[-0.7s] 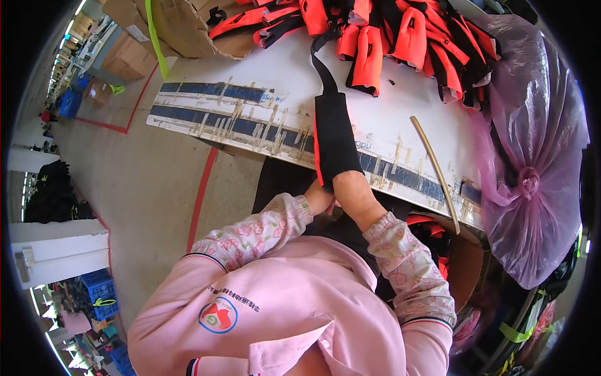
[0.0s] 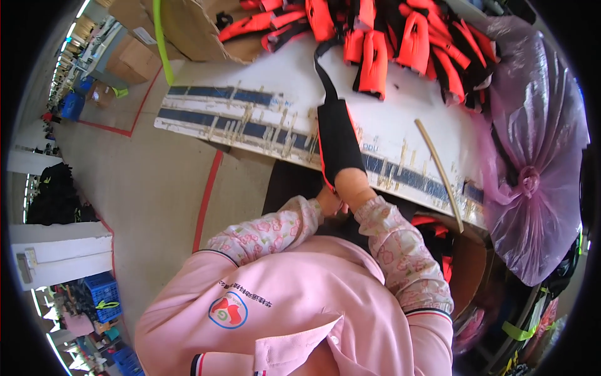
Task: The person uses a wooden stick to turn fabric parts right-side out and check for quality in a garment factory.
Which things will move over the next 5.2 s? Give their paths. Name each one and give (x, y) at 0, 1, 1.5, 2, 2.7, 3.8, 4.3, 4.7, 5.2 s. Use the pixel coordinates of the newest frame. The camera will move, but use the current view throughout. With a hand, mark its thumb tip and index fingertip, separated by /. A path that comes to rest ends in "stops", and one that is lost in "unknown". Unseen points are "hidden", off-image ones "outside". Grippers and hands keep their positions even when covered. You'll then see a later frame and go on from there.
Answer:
orange and black fabric pouch with strap: (338, 143) (334, 143) (333, 139) (338, 140) (326, 141) (320, 136) (322, 136) (322, 146) (324, 150)
left hand: (351, 187)/(352, 199) (347, 183)/(352, 193) (348, 186)/(349, 197) (344, 180)/(347, 177) (344, 173)/(352, 184) (328, 171)/(336, 180) (333, 176)/(336, 182) (335, 184)/(335, 190) (336, 183)/(337, 189)
right hand: (334, 196)/(335, 200) (334, 189)/(340, 191) (336, 183)/(340, 184) (329, 182)/(333, 185) (344, 178)/(338, 162) (335, 190)/(327, 176) (321, 167)/(316, 144) (313, 149)/(316, 120) (309, 121)/(318, 95)

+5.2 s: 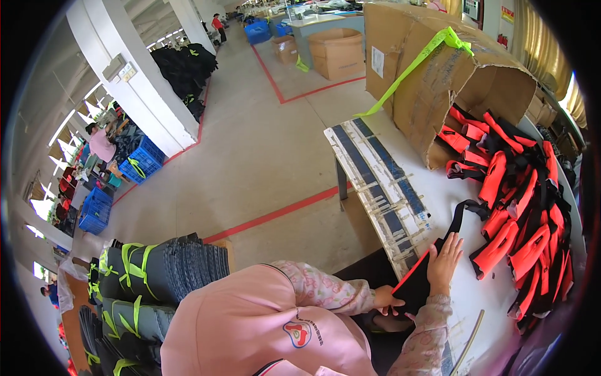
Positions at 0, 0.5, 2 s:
orange and black fabric pouch with strap: (422, 275) (427, 274) (441, 296)
left hand: (404, 303)/(399, 307) (399, 298)/(399, 302) (451, 284)/(456, 274)
right hand: (434, 247)/(455, 235) (401, 321)/(412, 305) (424, 344)/(422, 342)

